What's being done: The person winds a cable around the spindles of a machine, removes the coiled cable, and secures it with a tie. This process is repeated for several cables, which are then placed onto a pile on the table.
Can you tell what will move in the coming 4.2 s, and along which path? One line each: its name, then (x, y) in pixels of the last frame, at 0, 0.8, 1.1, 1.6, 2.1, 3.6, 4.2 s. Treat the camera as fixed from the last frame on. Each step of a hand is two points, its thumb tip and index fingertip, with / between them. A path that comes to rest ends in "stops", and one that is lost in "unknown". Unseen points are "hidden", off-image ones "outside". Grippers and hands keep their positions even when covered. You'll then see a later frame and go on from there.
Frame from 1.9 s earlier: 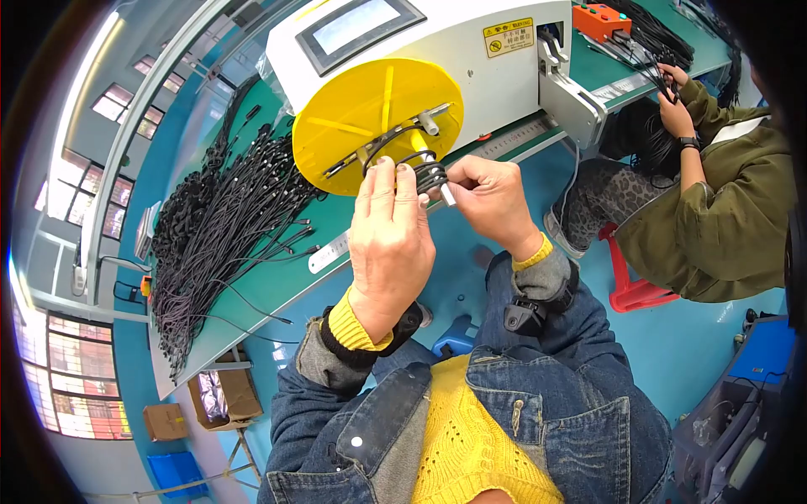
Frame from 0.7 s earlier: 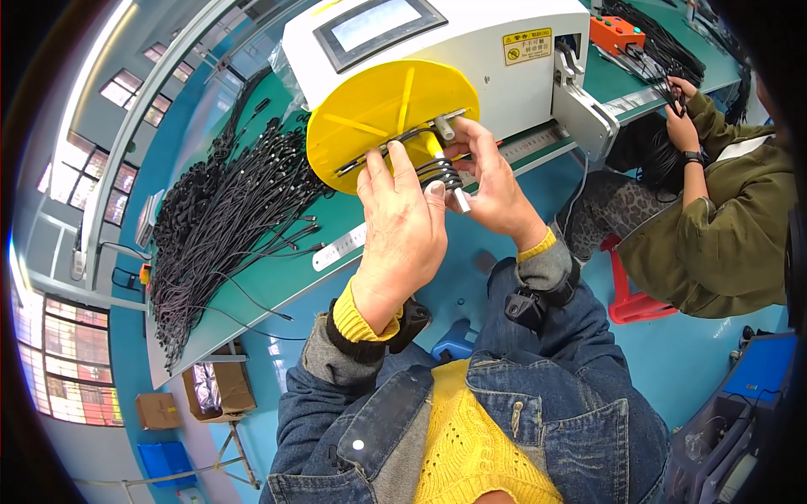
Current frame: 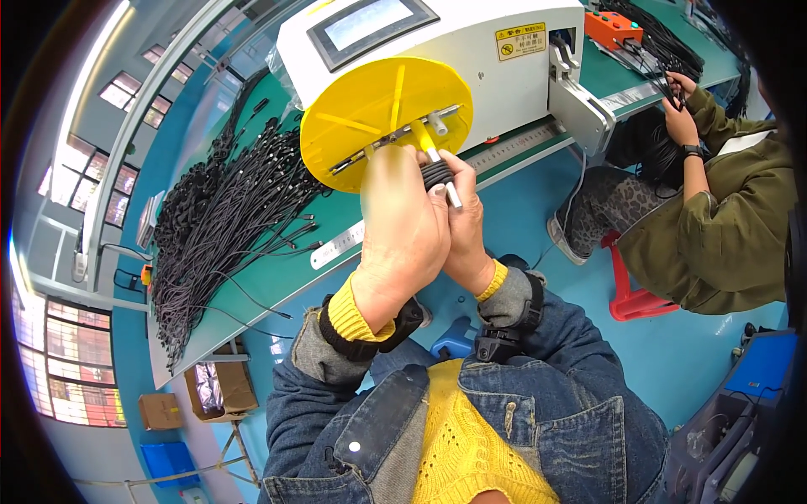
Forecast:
black cable: (435, 174) (455, 257) (420, 300) (427, 325) (403, 323) (355, 292) (406, 308)
left hand: (434, 188)/(414, 156) (462, 283)/(443, 264) (427, 289)/(437, 283) (444, 339)/(442, 339) (426, 326)/(420, 323) (375, 285)/(375, 284) (423, 331)/(424, 322)
right hand: (421, 189)/(442, 153) (452, 256)/(459, 238) (426, 281)/(428, 272) (430, 316)/(427, 305) (381, 309)/(401, 291) (401, 323)/(392, 324) (406, 314)/(399, 301)

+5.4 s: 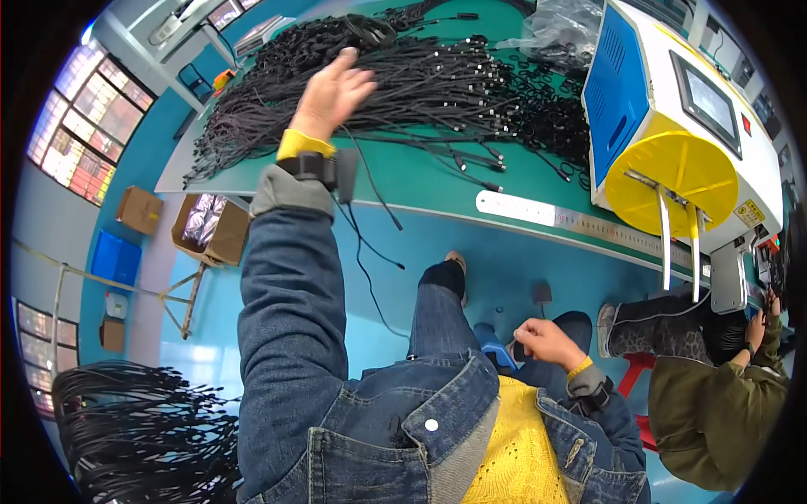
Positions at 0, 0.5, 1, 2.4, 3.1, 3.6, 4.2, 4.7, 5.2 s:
black cable: (357, 232) (357, 232) (382, 262) (678, 246) (663, 200) (657, 194) (675, 236) (687, 248) (679, 244)
yellow winding disc with spindles: (671, 184) (671, 184) (671, 184) (671, 184) (671, 184) (658, 176) (663, 178) (662, 177) (650, 176)
left hand: (343, 56)/(362, 60) (334, 205)/(339, 184) (471, 277)/(453, 281) (664, 246)/(658, 241) (641, 204)/(643, 196) (631, 206)/(633, 194) (637, 244)/(650, 223) (651, 261)/(678, 243) (655, 238)/(670, 187)
right hand: (516, 334)/(518, 342) (505, 341)/(509, 343) (527, 348)/(525, 312) (689, 291)/(705, 277) (676, 246)/(676, 243) (615, 339)/(609, 340) (607, 345)/(600, 348) (621, 335)/(614, 337) (663, 258)/(699, 227)

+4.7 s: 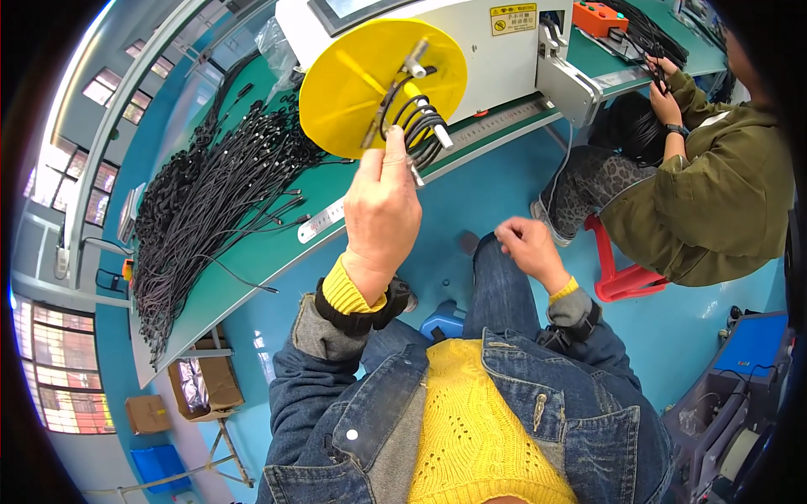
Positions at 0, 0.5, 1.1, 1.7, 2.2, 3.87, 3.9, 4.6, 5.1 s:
black cable: (414, 123) (417, 126) (424, 133) (445, 257) (436, 289) (425, 315) (425, 315) (421, 302) (372, 295)
left hand: (404, 166)/(403, 129) (389, 147)/(360, 101) (415, 150)/(407, 133) (447, 265)/(435, 252) (454, 289)/(450, 303) (435, 304)/(439, 323) (439, 306)/(443, 325) (441, 319)/(438, 320) (388, 288)/(382, 286)
right hand: (502, 230)/(501, 236) (426, 149)/(448, 86) (424, 142)/(440, 108) (454, 236)/(454, 219) (440, 279)/(439, 266) (430, 297)/(425, 289) (435, 297)/(428, 286) (424, 293)/(415, 283) (353, 284)/(360, 268)

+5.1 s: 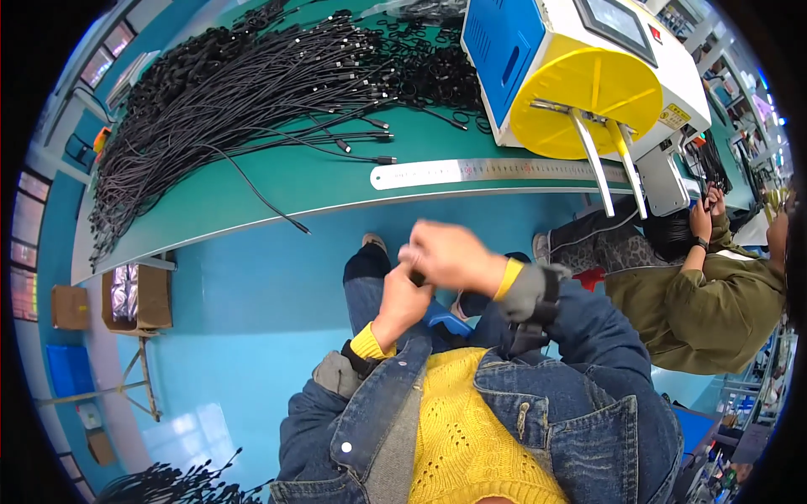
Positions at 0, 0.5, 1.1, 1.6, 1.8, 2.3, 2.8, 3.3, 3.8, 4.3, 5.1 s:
black cable: (416, 276) (394, 264) (410, 239) (468, 293) (461, 280) (335, 136) (238, 40) hidden hidden hidden hidden
black cable: hidden hidden hidden hidden hidden hidden hidden (250, 99) (245, 243) (401, 308) (574, 127)
black elastic tie: hidden (446, 113) (450, 281) hidden hidden hidden hidden hidden hidden hidden hidden
left hand: (439, 275)/(430, 270) (418, 264)/(413, 272) (440, 246)/(436, 248) (478, 325)/(477, 311) (479, 315)/(474, 299) (472, 293)/(461, 284) (205, 72)/(220, 69) (249, 99)/(238, 95) (328, 239)/(337, 233) (516, 319)/(501, 322) (555, 136)/(558, 128)
right hand: (407, 258)/(418, 242) (441, 110)/(449, 108) (484, 299)/(472, 310) (481, 300)/(455, 271) (473, 293)/(464, 261) (440, 280)/(449, 263) (457, 295)/(457, 295) (465, 305)/(466, 306) (494, 255)/(508, 219) (593, 298)/(609, 286) (609, 153)/(613, 153)

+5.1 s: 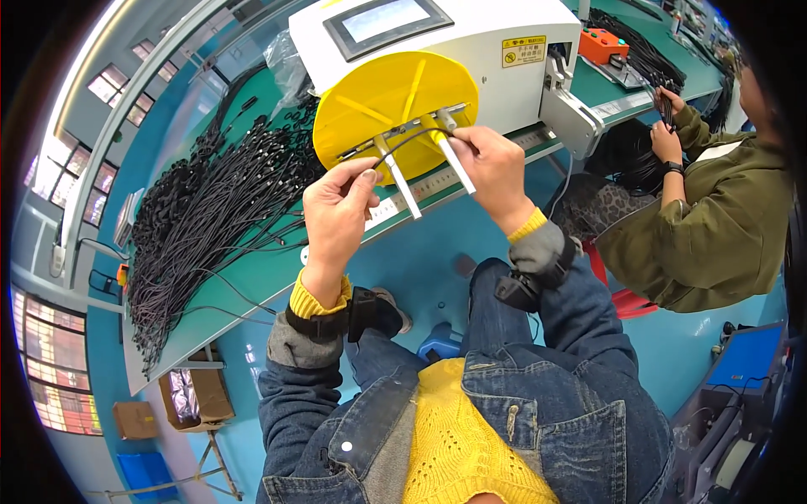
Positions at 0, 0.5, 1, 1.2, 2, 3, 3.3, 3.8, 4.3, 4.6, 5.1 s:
black cable: (393, 147) (392, 143) (402, 151) (415, 157) (448, 164) (440, 165) (462, 192) (423, 312) (431, 322) (428, 316) (406, 327)
left hand: (370, 171)/(375, 160) (373, 170)/(378, 158) (380, 188)/(376, 168) (387, 194)/(384, 172) (430, 188)/(430, 141) (435, 184)/(417, 154) (455, 211)/(435, 204) (412, 273)/(431, 287) (450, 308)/(450, 328) (452, 337)/(450, 343) (422, 340)/(425, 343)
right hand: (454, 140)/(460, 137) (479, 201)/(492, 208) (498, 268)/(507, 277) (496, 270)/(505, 279) (464, 189)/(475, 184) (435, 193)/(452, 146) (453, 200)/(468, 170) (434, 289)/(435, 280) (442, 309)/(444, 300) (432, 312)/(427, 309) (410, 319)/(406, 315)

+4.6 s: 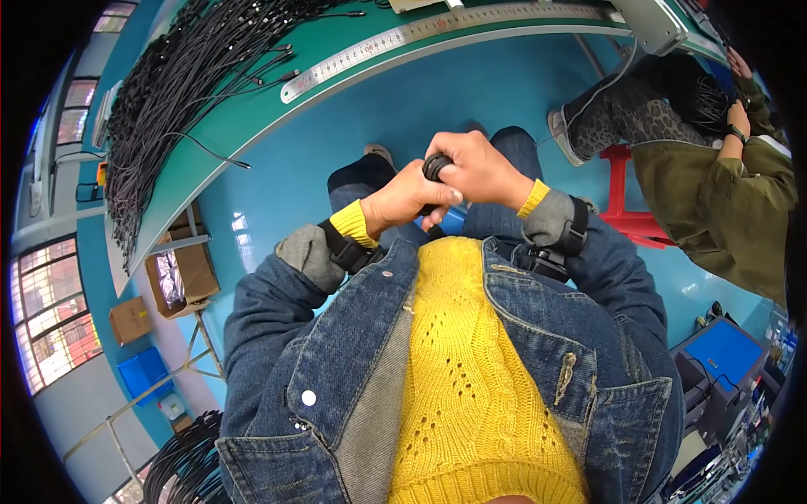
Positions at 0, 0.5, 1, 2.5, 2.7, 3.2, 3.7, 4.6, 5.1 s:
black cable: (435, 173) (405, 183) (345, 191) (267, 93) (281, 70) (327, 109) (345, 120) (379, 136) (405, 179)
black elastic tie: hidden hidden hidden (306, 35) (319, 57) (376, 104) (405, 126) hidden hidden
left hand: (462, 203)/(457, 210) (423, 202)/(427, 206) (362, 195)/(365, 192) (292, 79)/(295, 81) (312, 59)/(309, 59) (367, 108)/(355, 98) (381, 124)/(372, 112) (414, 172)/(414, 145) (412, 209)/(401, 216)
right hand: (441, 167)/(435, 163) (411, 174)/(407, 169) outside (316, 36)/(311, 32) (328, 53)/(323, 49) (447, 70)/(432, 72) (426, 127)/(407, 122) (427, 128)/(427, 128) (405, 178)/(411, 174)

